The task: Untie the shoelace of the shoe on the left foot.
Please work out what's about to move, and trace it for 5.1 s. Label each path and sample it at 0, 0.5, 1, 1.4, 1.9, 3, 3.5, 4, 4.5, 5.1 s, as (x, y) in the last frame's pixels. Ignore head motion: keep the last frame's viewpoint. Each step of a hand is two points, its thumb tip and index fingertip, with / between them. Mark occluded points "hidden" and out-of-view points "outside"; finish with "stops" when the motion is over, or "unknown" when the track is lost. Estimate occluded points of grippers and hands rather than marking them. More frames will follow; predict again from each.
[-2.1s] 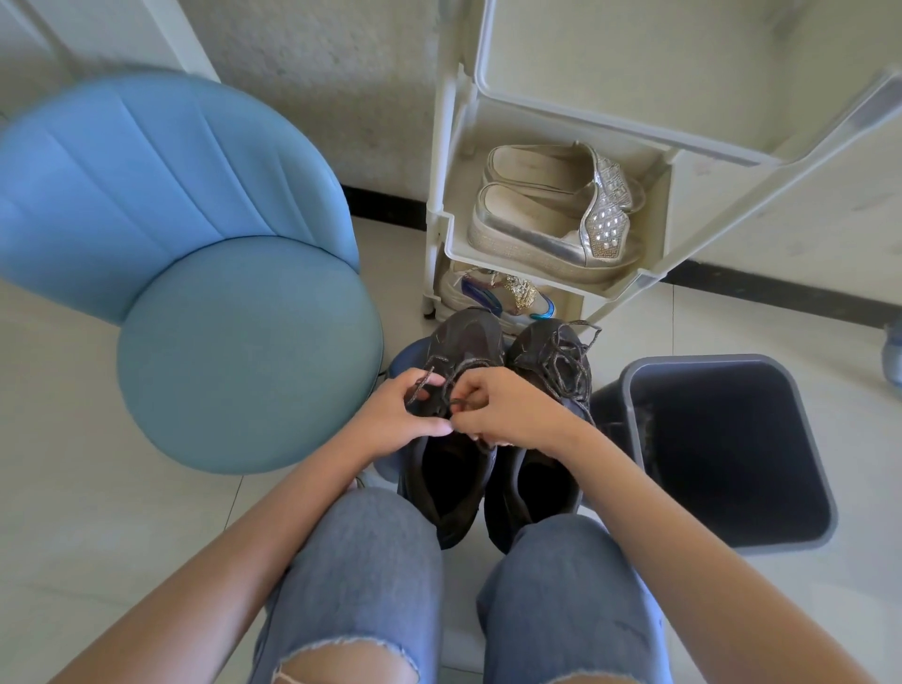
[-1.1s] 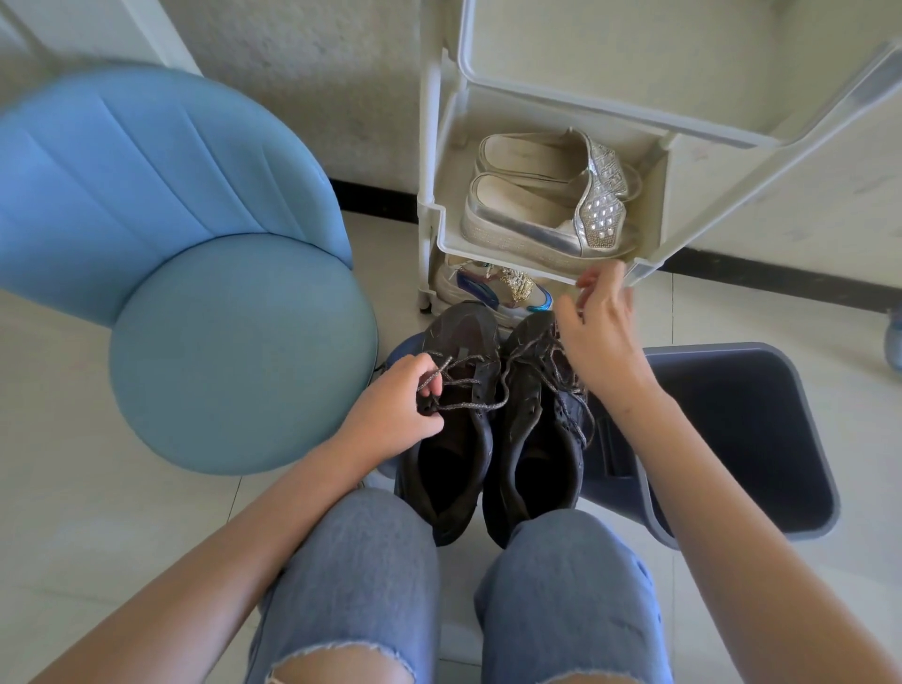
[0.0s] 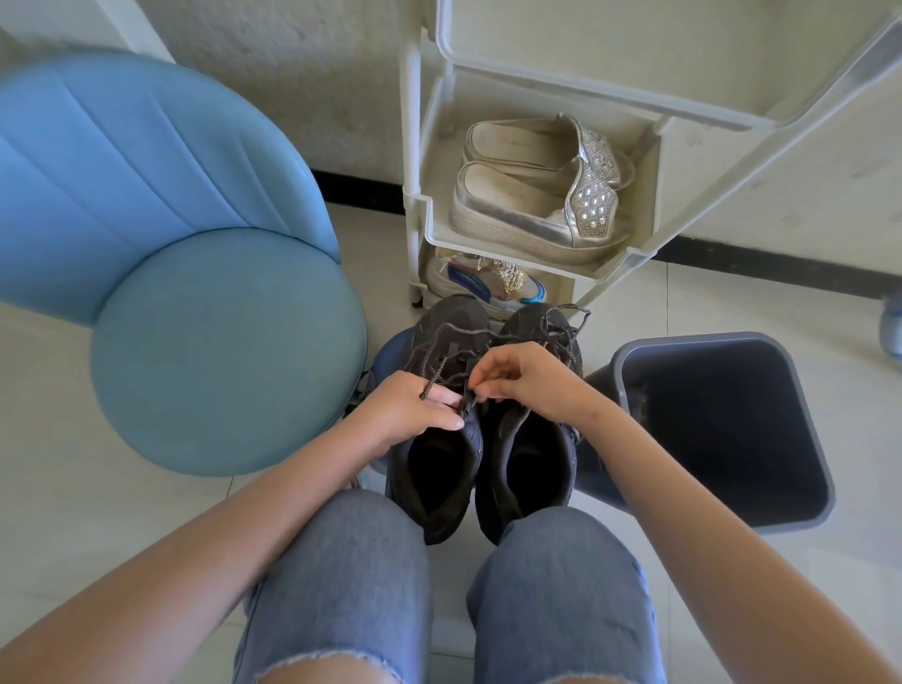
dark grey shoelace: (454, 372) (454, 373) (453, 374) (453, 373) (446, 375) (450, 382) (459, 392) (454, 376) (461, 376) (466, 377)
left hand: (459, 418)/(461, 394) (460, 418)/(463, 393) (463, 416)/(465, 393) (460, 424)/(465, 403) (463, 425)/(462, 410) (447, 410)/(414, 391) (442, 383)/(415, 381) (448, 330)/(451, 349) (462, 363)/(464, 364) (458, 361)/(461, 357)
right hand: (479, 391)/(471, 387) (476, 390)/(470, 386) (464, 394)/(468, 390) (478, 410)/(460, 400) (458, 428)/(455, 427) (454, 424)/(488, 427) (498, 402)/(513, 404) (455, 362)/(488, 373) (472, 366)/(486, 386) (486, 363)/(485, 383)

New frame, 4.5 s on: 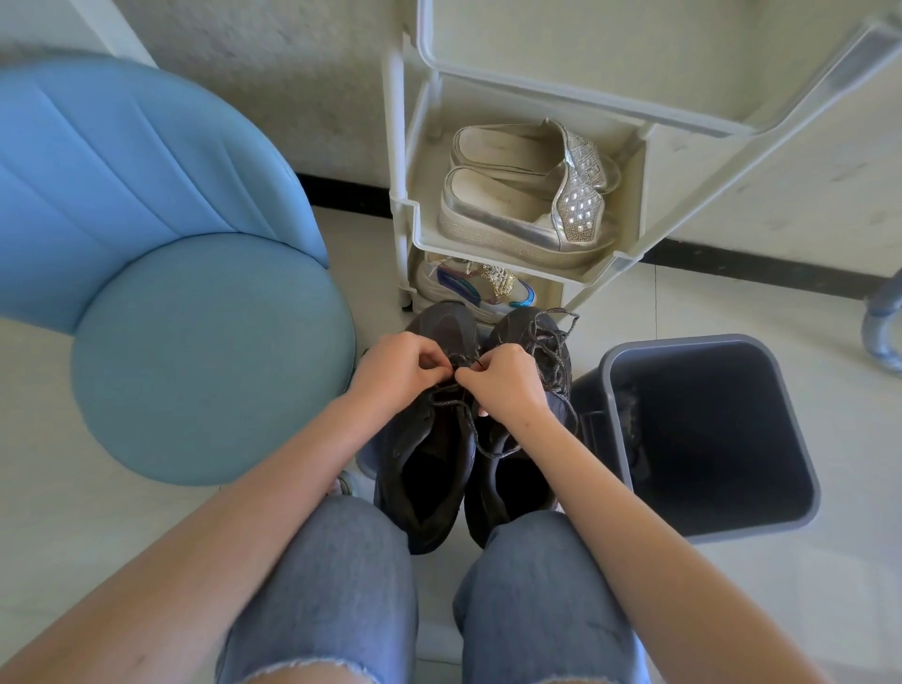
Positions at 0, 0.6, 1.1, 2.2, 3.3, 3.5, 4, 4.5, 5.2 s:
dark grey shoelace: (450, 381) (455, 382) (458, 382) (445, 381) (450, 377) (469, 365) (455, 373) stops
left hand: (451, 369)/(453, 369) (446, 366)/(450, 362) (452, 370)/(457, 369) (404, 380)/(393, 377) (430, 384)/(395, 345) (431, 390)/(400, 359) (423, 363)/(427, 356) (428, 368)/(442, 358) (408, 356)/(418, 352)
right hand: (461, 371)/(475, 391) (475, 368)/(474, 388) (468, 368)/(465, 377) (469, 370)/(477, 383) (552, 294)/(541, 303) (603, 276)/(588, 286) (529, 305)/(527, 311) (476, 346)/(476, 353) (502, 319)/(492, 327)

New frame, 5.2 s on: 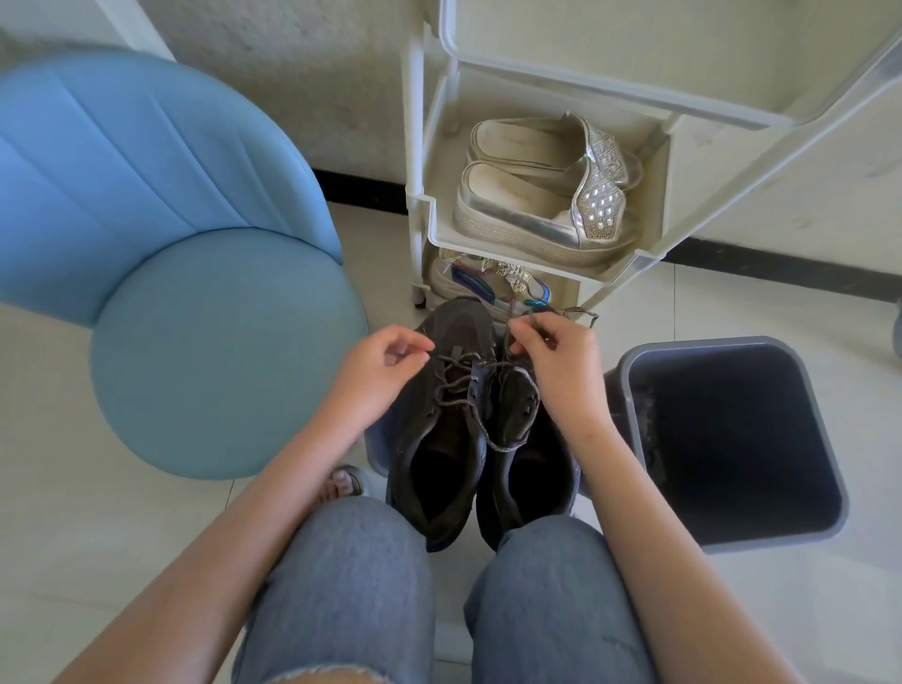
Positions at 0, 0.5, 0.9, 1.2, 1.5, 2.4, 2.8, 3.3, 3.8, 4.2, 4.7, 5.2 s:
dark grey shoelace: (465, 375) (455, 385) (445, 386) (440, 386) (440, 384) (440, 384) (439, 386) (437, 385) (437, 384) (437, 385) (436, 381) (433, 377)
left hand: (423, 354)/(433, 351) (449, 416)/(430, 370) (444, 394)/(429, 358) (431, 390)/(428, 380) (431, 392)/(429, 374) (435, 396)/(433, 365) (429, 391)/(434, 373) (434, 395)/(433, 367) (438, 396)/(433, 365) (446, 403)/(435, 369) (427, 374)/(434, 377) (304, 325)/(317, 331)
right hand: (520, 319)/(509, 326) (449, 365)/(467, 367) (444, 374)/(439, 373) (436, 372)/(431, 371) (443, 364)/(438, 368) (444, 379)/(445, 372) (458, 375)/(454, 385) (443, 376)/(441, 380) (444, 376)/(441, 379) (446, 380)/(441, 383) (447, 379)/(444, 373) (481, 346)/(477, 340)

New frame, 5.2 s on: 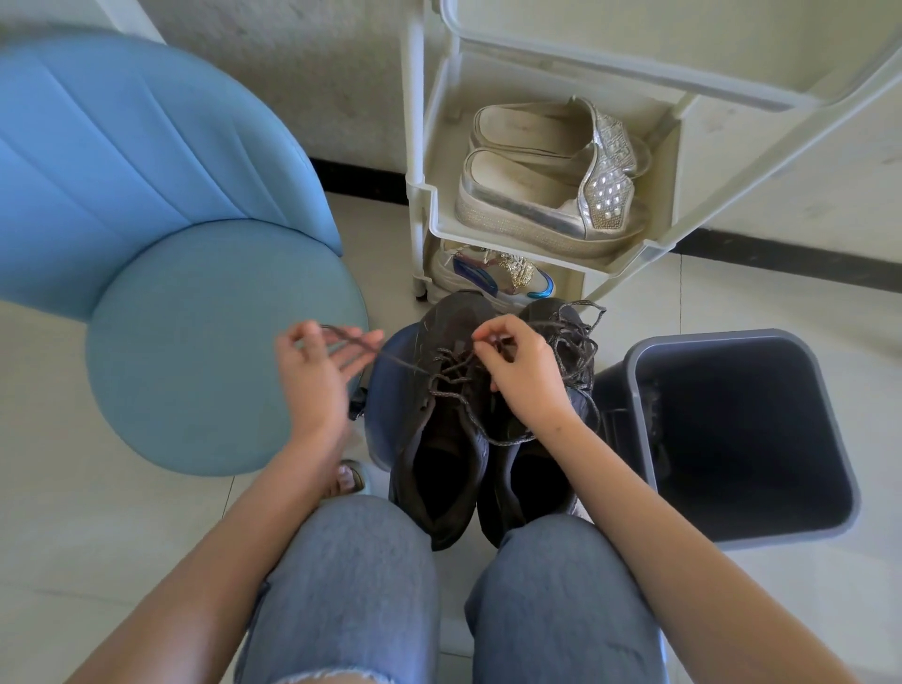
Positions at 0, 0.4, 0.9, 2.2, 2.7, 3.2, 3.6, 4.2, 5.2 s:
dark grey shoelace: (434, 372) (455, 374) (454, 370) (464, 381) (473, 377) (479, 382) (468, 374) (466, 371) (461, 370)
left hand: (301, 319)/(314, 326) (425, 379)/(415, 385) (396, 299)/(396, 322) (474, 342)/(469, 339) (483, 377)/(484, 326) (491, 376)/(465, 311) (475, 391)/(447, 414) (463, 405)/(468, 388) (463, 402)/(469, 388)
right hand: (484, 339)/(480, 333) (489, 346)/(482, 342) (469, 353)/(480, 366) (461, 389)/(482, 398) (496, 371)/(479, 356) (483, 365)/(480, 376) (477, 355)/(480, 373) (473, 357)/(475, 375) (471, 369)/(483, 399)

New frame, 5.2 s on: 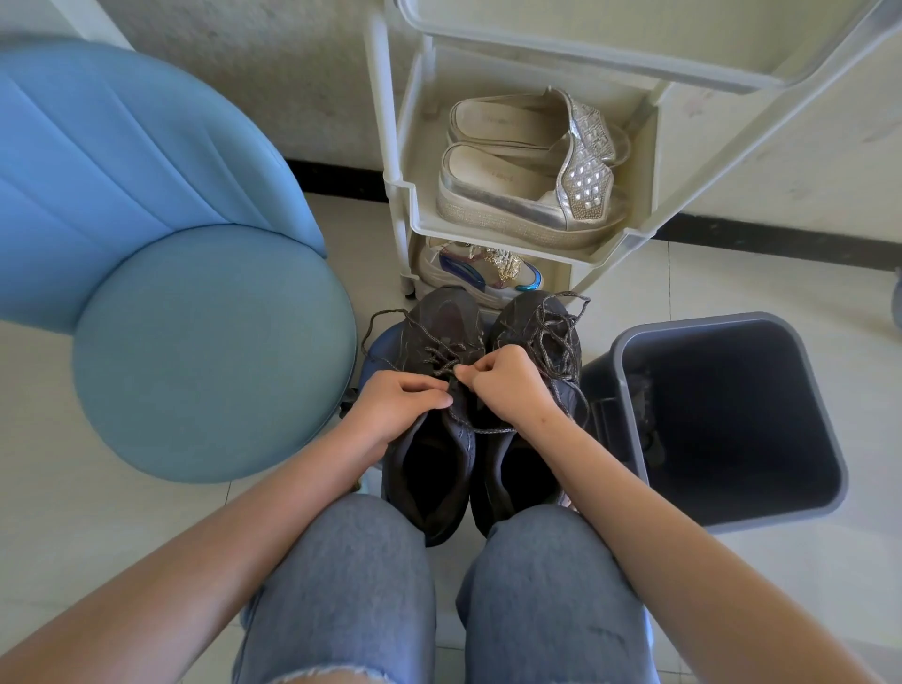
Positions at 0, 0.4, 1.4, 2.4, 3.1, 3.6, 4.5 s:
dark grey shoelace: (448, 367) (447, 363) (451, 366) (440, 374) (454, 374) (420, 395) (424, 366)
left hand: (450, 398)/(455, 384) (453, 397)/(459, 385) (450, 404)/(409, 382) (434, 405)/(406, 384) (434, 422)/(412, 386) (426, 425)/(406, 403) (373, 336)/(392, 327)
right hand: (458, 365)/(471, 394) (461, 367)/(455, 362) (473, 357)/(486, 365) (435, 390)/(479, 404) (498, 319)/(488, 307) (423, 381)/(416, 379) (441, 359)/(434, 364)

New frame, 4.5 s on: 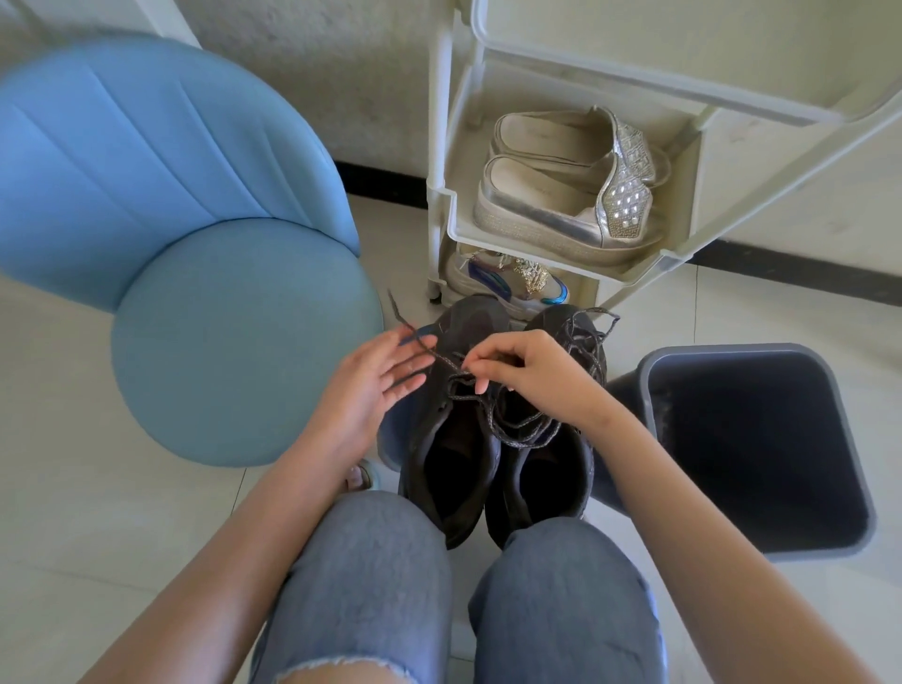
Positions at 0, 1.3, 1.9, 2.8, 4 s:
dark grey shoelace: (454, 369) (463, 370) (455, 395) (440, 401) (443, 393)
left hand: (406, 336)/(425, 329) (441, 365)/(437, 354) (457, 410)/(433, 404) (439, 414)/(437, 403) (443, 411)/(442, 413)
right hand: (471, 364)/(463, 369) (443, 333)/(444, 325) (446, 387)/(442, 392) (432, 392)/(425, 389) (442, 394)/(432, 385)

